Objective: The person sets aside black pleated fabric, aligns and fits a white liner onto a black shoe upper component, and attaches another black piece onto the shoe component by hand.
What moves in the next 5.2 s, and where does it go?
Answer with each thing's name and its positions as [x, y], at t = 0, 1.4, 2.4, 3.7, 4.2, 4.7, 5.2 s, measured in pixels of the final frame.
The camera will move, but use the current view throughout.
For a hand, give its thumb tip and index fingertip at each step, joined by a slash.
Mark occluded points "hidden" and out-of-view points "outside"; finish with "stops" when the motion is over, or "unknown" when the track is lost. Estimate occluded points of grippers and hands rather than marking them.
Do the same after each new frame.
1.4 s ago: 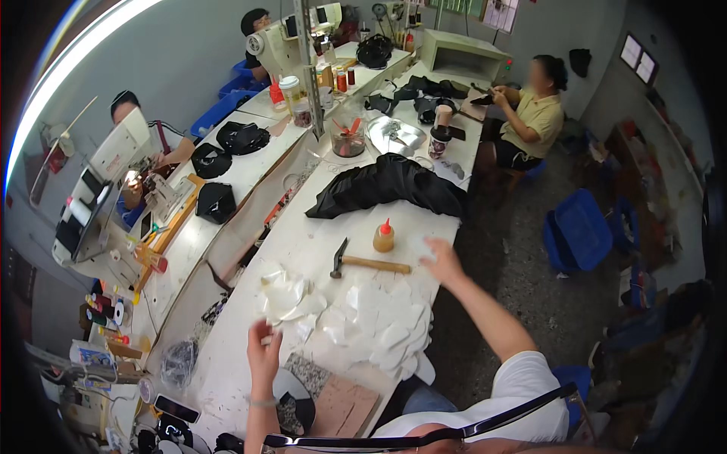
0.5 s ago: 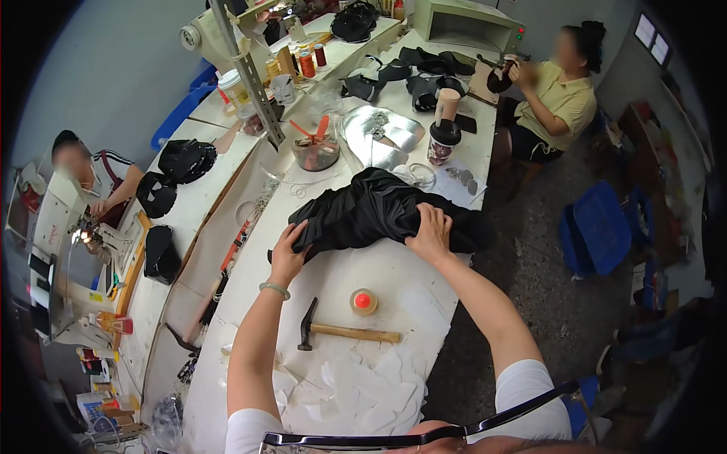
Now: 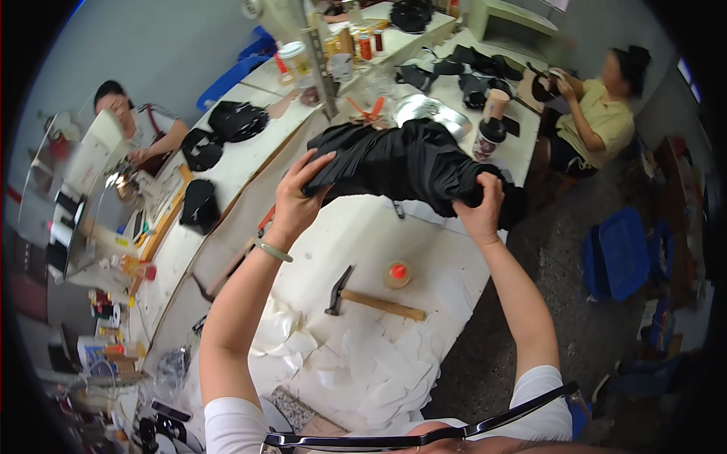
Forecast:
long stack of black shoe uppers: [403, 165] [207, 363] [198, 358] stops
left hand: [330, 184]/[330, 156] [217, 426]/[184, 418] outside outside outside outside unknown
right hand: [458, 199]/[477, 178] [230, 345]/[203, 330] [360, 438]/[361, 428] [349, 437]/[345, 427] outside outside outside

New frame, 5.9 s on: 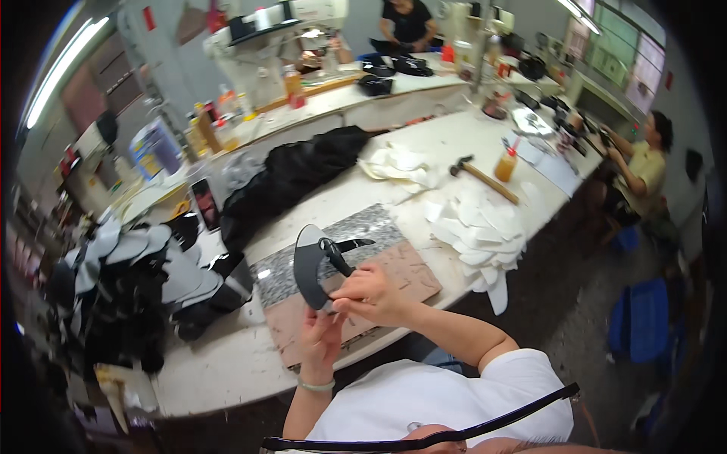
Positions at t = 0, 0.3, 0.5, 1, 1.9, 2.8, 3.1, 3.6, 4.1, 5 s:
black and grey shoe upper: [320, 264] [324, 273] [297, 281] [318, 270] [318, 270] [318, 270] [318, 270] [323, 262] [339, 261] [336, 259]
long white heel liner: hidden hidden hidden hidden [469, 222] [471, 225] [443, 255] [373, 284] [377, 272] [374, 276]
left hand: [321, 313]/[322, 296] [285, 319]/[281, 307] [267, 320]/[247, 306] [402, 301]/[406, 282] [473, 232]/[456, 223] [441, 237]/[441, 229] [377, 290]/[370, 268] [334, 294]/[336, 292] [345, 274]/[356, 274] [351, 285]/[361, 279]
right hand: [337, 314]/[336, 301] [400, 293]/[402, 266] [494, 246]/[498, 237] [467, 221]/[465, 206] [465, 223]/[462, 220] [501, 196]/[495, 192] [444, 259]/[442, 249] [377, 284]/[370, 266] [379, 276]/[377, 262] [374, 282]/[373, 269]

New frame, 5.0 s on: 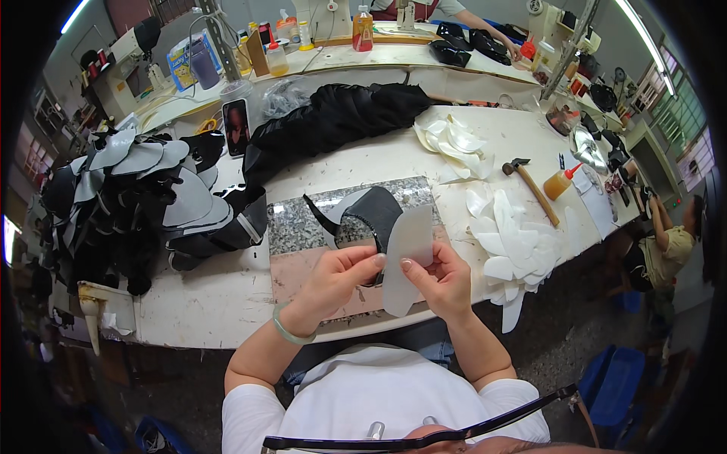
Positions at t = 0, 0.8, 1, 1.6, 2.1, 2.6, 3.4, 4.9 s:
black and grey shoe upper: [369, 225] [355, 235] [356, 237] [361, 244] [362, 246] [366, 243] [337, 248] [329, 243]
long white heel liner: [408, 259] [382, 285] [382, 288] [387, 298] [385, 298] [387, 293] [358, 280] [358, 286]
left hand: [382, 263]/[393, 258] [366, 297]/[363, 269] [366, 297]/[361, 270] [374, 308]/[375, 297] [381, 313]/[383, 306] [383, 307]/[383, 303] [358, 279]/[357, 271] [350, 295]/[355, 294]
right hand: [406, 266]/[409, 250] [389, 285]/[384, 269] [388, 283]/[383, 263] [391, 285]/[390, 254] [383, 283]/[380, 272] [389, 296]/[385, 258] [377, 293]/[382, 289] [364, 290]/[358, 250]

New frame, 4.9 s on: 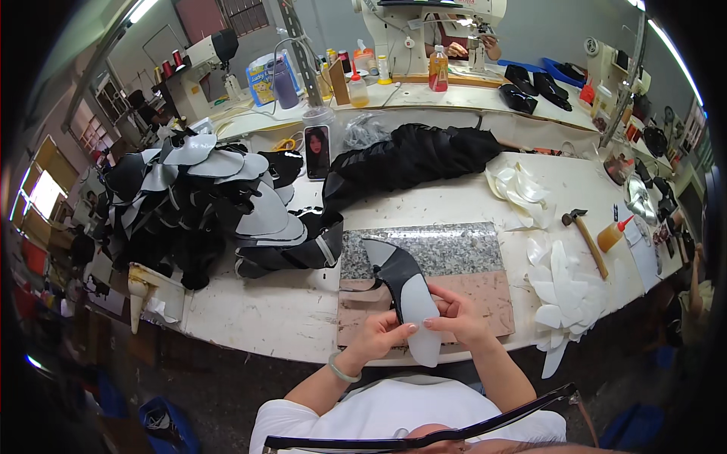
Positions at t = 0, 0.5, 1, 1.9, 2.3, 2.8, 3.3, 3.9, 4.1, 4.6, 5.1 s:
black and grey shoe upper: [398, 276] [404, 282] [392, 281] [393, 286] [394, 285] [399, 279] [416, 270] [442, 255] [413, 250] [434, 272] [442, 292]
left hand: [413, 327]/[416, 326] [412, 331]/[417, 330] [409, 312]/[416, 308] [414, 324]/[417, 320] [411, 318]/[413, 316] [407, 311]/[410, 302] [407, 307]/[407, 303] [426, 316]/[434, 288] [388, 288]/[408, 260] [419, 295]/[412, 253] [404, 298]/[427, 262]
right hand: [427, 323]/[426, 286] [425, 332]/[426, 293] [432, 332]/[436, 329] [430, 322]/[433, 321] [425, 318]/[428, 318] [423, 310]/[425, 303] [422, 307]/[424, 299] [436, 294]/[431, 289] [434, 286]/[428, 265] [461, 283]/[460, 249] [481, 261]/[482, 244]

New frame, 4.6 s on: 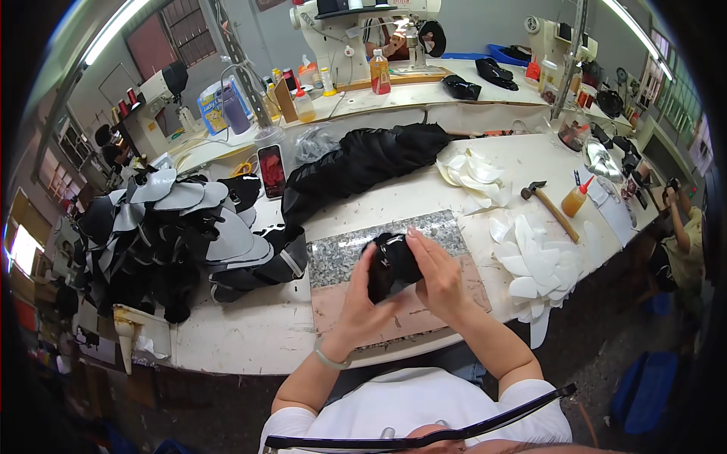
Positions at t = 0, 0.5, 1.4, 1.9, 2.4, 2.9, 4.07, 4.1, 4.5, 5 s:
black and grey shoe upper: [393, 264] [402, 281] [388, 290] stops
translucent white toe liner: hidden hidden hidden hidden [468, 179] [469, 164] [505, 231] [499, 235] [405, 311] [395, 314]
left hand: [385, 289]/[370, 250] [364, 293]/[385, 256] [433, 242]/[436, 220] [461, 162]/[457, 161] [468, 157]/[468, 160] [470, 156]/[470, 157] [473, 184]/[466, 183] [479, 192]/[475, 194] [395, 313]/[384, 303] [384, 315]/[368, 304]
right hand: [424, 271]/[413, 238] [439, 247]/[435, 230] [487, 183]/[488, 181] [463, 172]/[466, 163] [470, 168]/[472, 161] [472, 163]/[473, 165] [547, 211]/[541, 209] [539, 218]/[535, 215] [430, 301]/[435, 295] [413, 303]/[421, 299]

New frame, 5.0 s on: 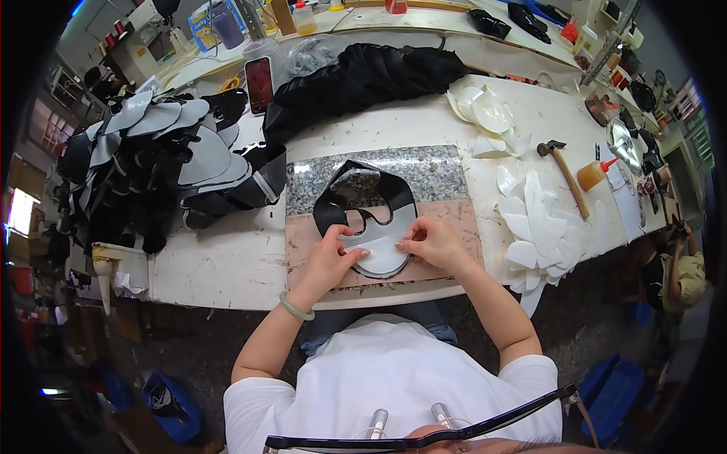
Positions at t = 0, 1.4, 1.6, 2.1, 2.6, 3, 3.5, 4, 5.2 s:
long stack of black shoe uppers: [363, 81] [363, 81] [363, 81] [363, 81] [363, 81] [356, 79] [332, 70] stops
black and grey shoe upper: [367, 217] [369, 216] [373, 214] [365, 236] stops
translucent white toe liner: [378, 253] [379, 252] [409, 234] stops
small bunch of black shoe uppers: hidden hidden hidden hidden hidden [397, 66] [416, 34] [367, 89] [377, 134]
left hand: [364, 253]/[349, 238] [354, 175]/[359, 157] [329, 200]/[319, 178] [309, 244]/[306, 234] [295, 212]/[280, 189] [356, 90]/[351, 58] [395, 27]/outside [320, 112]/[310, 77] [363, 133]/[364, 114]
right hand: [399, 244]/[409, 240] [417, 245]/[417, 238] [466, 160]/[460, 160] [439, 59]/[441, 60] [416, 60]/[423, 57] [407, 80]/[404, 49] [435, 45]/[434, 19] [385, 109]/[369, 69] [464, 92]/[472, 86]

